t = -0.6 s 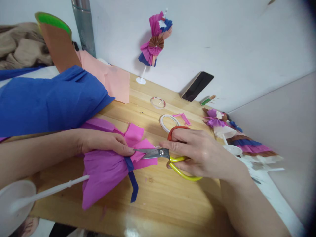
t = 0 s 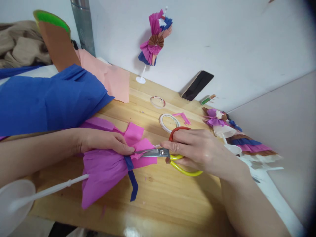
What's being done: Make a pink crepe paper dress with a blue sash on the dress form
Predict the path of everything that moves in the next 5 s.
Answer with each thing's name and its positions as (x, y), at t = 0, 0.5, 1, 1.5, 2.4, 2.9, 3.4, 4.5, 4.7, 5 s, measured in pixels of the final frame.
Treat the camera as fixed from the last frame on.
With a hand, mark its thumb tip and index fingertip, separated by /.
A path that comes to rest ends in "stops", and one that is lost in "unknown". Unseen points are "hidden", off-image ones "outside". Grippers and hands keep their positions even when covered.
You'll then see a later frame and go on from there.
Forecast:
scissors with red and yellow handles: (167, 153) (167, 152) (166, 152) (165, 153) (166, 155) (167, 155) (164, 156) (180, 160) (177, 161) (179, 173)
blue crepe paper sash: (130, 170) (131, 171) (130, 171) (130, 171) (130, 171) (131, 171) (131, 171) (130, 169) (132, 165) (131, 161)
left hand: (138, 154)/(124, 157) (137, 154)/(124, 157) (139, 155)/(126, 158) (139, 153)/(128, 161) (135, 157)/(125, 159) (134, 155)/(126, 159) (133, 158)/(128, 159) (136, 152)/(125, 156) (136, 149)/(126, 157) (133, 147)/(127, 157)
right hand: (171, 152)/(162, 147) (173, 149)/(163, 147) (175, 149)/(161, 147) (171, 151)/(159, 145) (172, 149)/(163, 148) (177, 151)/(164, 150) (173, 152)/(161, 150) (183, 157)/(168, 155) (186, 163)/(171, 163) (193, 172)/(188, 181)

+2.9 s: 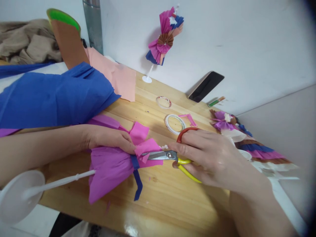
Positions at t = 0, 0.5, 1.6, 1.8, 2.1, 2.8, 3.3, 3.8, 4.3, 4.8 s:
dress form with pink crepe paper dress: (114, 165) (114, 165) (114, 164) (117, 164) (116, 162) (119, 159) (119, 163) (119, 166) (120, 167) (121, 168)
scissors with red and yellow handles: (174, 155) (171, 157) (189, 162) (184, 163) (185, 175) (171, 172) stops
blue crepe paper sash: (136, 169) (136, 169) (136, 167) (138, 163) (137, 159) (140, 156) (139, 157) (140, 161) stops
left hand: (140, 154)/(132, 157) (139, 156)/(133, 157) (143, 151)/(131, 154) (143, 148)/(132, 155) (139, 146)/(132, 155) (142, 141)/(138, 151) (143, 143)/(138, 150) (144, 146)/(138, 157) (146, 150)/(136, 155) (147, 150)/(141, 157)
right hand: (185, 153)/(170, 151) (181, 153)/(167, 151) (191, 159)/(175, 156) (193, 165)/(177, 164) (199, 175)/(194, 184) (167, 147)/(163, 151) (162, 147)/(159, 145) (160, 146)/(159, 148) (158, 146)/(160, 154) (152, 151)/(146, 141)

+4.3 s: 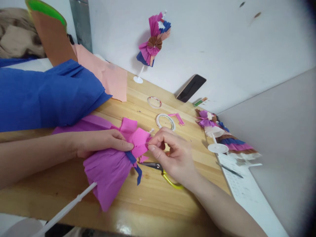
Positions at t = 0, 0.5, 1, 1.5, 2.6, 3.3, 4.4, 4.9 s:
blue crepe paper sash: (133, 161) (134, 161) (135, 160) (136, 157) (134, 153) (131, 147) (119, 140) (118, 141)
left hand: (139, 149)/(129, 154) (139, 149)/(133, 156) (139, 135)/(140, 148) unknown
right hand: (149, 145)/(151, 152) (144, 149)/(139, 140) (142, 148)/(139, 154) (143, 148)/(140, 155) (139, 153)/(135, 154) (139, 151)/(129, 141) (129, 142)/(122, 146) (126, 141)/(116, 140)

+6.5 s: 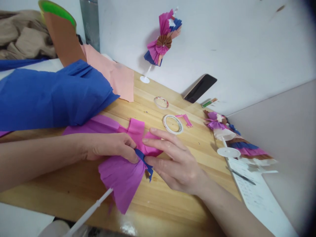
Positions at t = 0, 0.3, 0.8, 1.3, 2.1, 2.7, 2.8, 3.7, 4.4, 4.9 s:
left hand: (141, 164)/(137, 166) (142, 163)/(140, 166) (144, 158)/(139, 162) (144, 156)/(139, 160) (146, 155)/(141, 159) (144, 156)/(139, 159) (144, 156)/(140, 160) (144, 161)/(136, 163) (141, 162)/(127, 160) (142, 164)/(129, 161)
right hand: (153, 161)/(147, 164) (152, 162)/(149, 165) (171, 160)/(172, 173) (145, 167)/(145, 163) (145, 169)/(150, 170) (149, 166)/(158, 169) (150, 167)/(160, 171) (154, 165)/(154, 176) (152, 163)/(155, 178) (151, 166)/(149, 174)

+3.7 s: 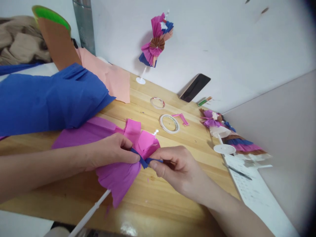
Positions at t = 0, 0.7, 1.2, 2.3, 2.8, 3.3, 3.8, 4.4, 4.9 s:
dress form with pink crepe paper dress: (121, 171) (124, 177) (123, 178) (122, 173) (121, 172) stops
left hand: (141, 161)/(133, 164) (139, 163)/(124, 160) (139, 164)/(126, 162) (140, 159)/(125, 158) (142, 157)/(127, 160) (144, 160)/(127, 159) (141, 155)/(137, 161) stops
right hand: (150, 164)/(151, 176) (148, 162)/(151, 177) (148, 165)/(146, 174) (147, 168)/(146, 179) (150, 169)/(146, 177) (150, 164)/(148, 171) (149, 159)/(142, 148) (159, 151)/(153, 144) (158, 148)/(154, 151)

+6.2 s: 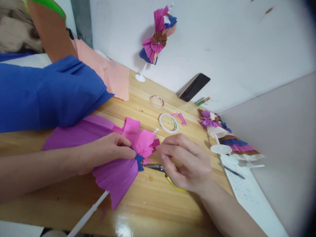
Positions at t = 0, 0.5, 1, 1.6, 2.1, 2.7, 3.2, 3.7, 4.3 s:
left hand: (137, 158)/(131, 162) (137, 158)/(133, 161) (137, 158)/(131, 162) (137, 158)/(133, 163) (136, 157)/(128, 161) stops
right hand: (164, 152)/(156, 155) (163, 149)/(153, 151) (156, 152)/(148, 149) (153, 148)/(149, 155) (153, 147)/(152, 156) (151, 148)/(157, 154) (154, 148)/(150, 156) (155, 150)/(147, 155) (153, 159)/(147, 155)

